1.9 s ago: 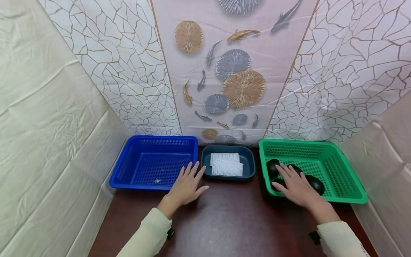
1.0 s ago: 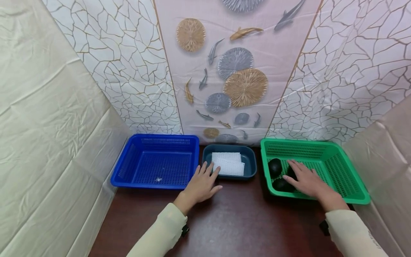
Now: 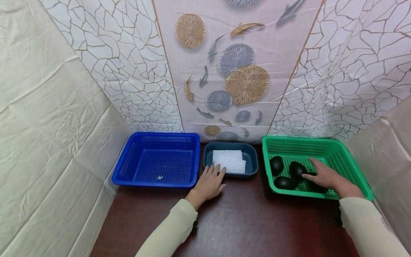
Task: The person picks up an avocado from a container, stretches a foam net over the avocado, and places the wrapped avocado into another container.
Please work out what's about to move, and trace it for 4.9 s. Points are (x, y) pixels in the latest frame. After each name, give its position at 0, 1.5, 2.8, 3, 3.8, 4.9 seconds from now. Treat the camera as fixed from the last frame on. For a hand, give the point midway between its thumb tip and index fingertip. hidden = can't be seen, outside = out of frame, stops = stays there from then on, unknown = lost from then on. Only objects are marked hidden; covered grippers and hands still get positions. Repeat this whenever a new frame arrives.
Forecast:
dark green avocado: (316, 187) (315, 178) (318, 169) (318, 167) (304, 163) (276, 171)
right hand: (308, 166) (315, 176) (319, 170) (318, 166) (301, 160) (274, 167)

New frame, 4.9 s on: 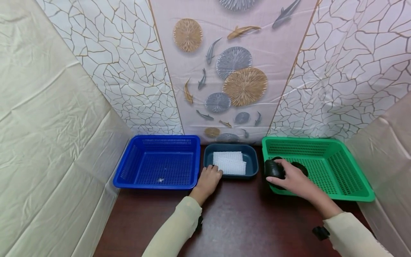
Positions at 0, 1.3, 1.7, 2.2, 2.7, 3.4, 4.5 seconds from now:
dark green avocado: (274, 171) (251, 195) (247, 204) (244, 211) stops
right hand: (274, 168) (252, 192) (250, 200) (247, 206) (246, 210) (247, 207) (248, 188)

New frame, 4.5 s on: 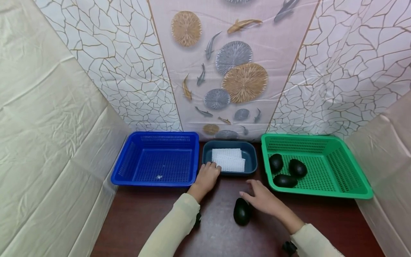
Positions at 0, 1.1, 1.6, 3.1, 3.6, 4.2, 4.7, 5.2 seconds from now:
white foam net sleeve: (229, 163) (229, 163) (231, 162) (233, 156) (234, 156) (238, 160) (239, 165) (239, 165)
left hand: (221, 171) (228, 162) (225, 163) (226, 158) (227, 154) (239, 162) stops
right hand: (247, 185) (244, 160) (242, 158) (245, 156) (250, 159) (248, 162) (244, 161) (243, 163)

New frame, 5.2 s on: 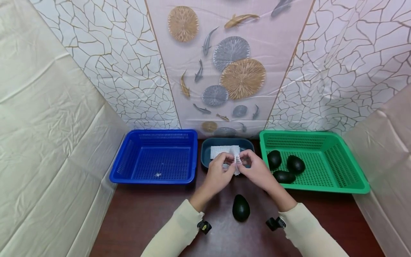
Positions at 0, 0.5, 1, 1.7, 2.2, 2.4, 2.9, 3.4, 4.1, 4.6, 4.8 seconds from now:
left hand: (239, 160) (236, 160) (226, 160) (218, 159) (223, 159) (230, 158) (235, 157) (227, 157) (225, 159) (230, 167) (230, 168)
right hand: (241, 160) (241, 161) (251, 163) (258, 160) (254, 159) (250, 158) (241, 160) (250, 164) (252, 163) (249, 168) (251, 171)

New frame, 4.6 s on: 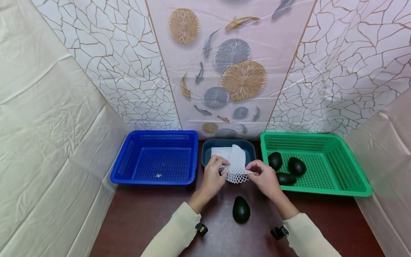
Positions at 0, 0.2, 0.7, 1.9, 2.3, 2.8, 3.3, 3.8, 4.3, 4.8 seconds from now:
white foam net sleeve: (237, 166) (237, 166) (240, 169) (240, 181) (241, 183) (240, 185) (241, 188) stops
left hand: (230, 168) (230, 169) (230, 177) (231, 189) (233, 191) (235, 195) (235, 199) (233, 200) (233, 203) (238, 211)
right hand: (250, 170) (252, 172) (253, 180) (255, 190) (254, 194) (253, 194) (251, 199) (248, 207) (246, 209) (245, 210)

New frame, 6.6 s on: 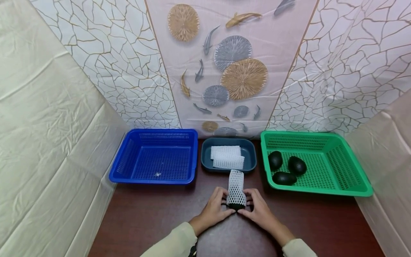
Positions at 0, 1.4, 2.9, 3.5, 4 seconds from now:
dark green avocado: (236, 201) (237, 197) (239, 196) (235, 187) (213, 166)
white foam net sleeve: (236, 188) (237, 189) (238, 186) (235, 179) (213, 159)
left hand: (235, 201) (235, 201) (242, 186) (238, 178) (217, 158)
right hand: (244, 199) (247, 198) (257, 185) (258, 175) (249, 166)

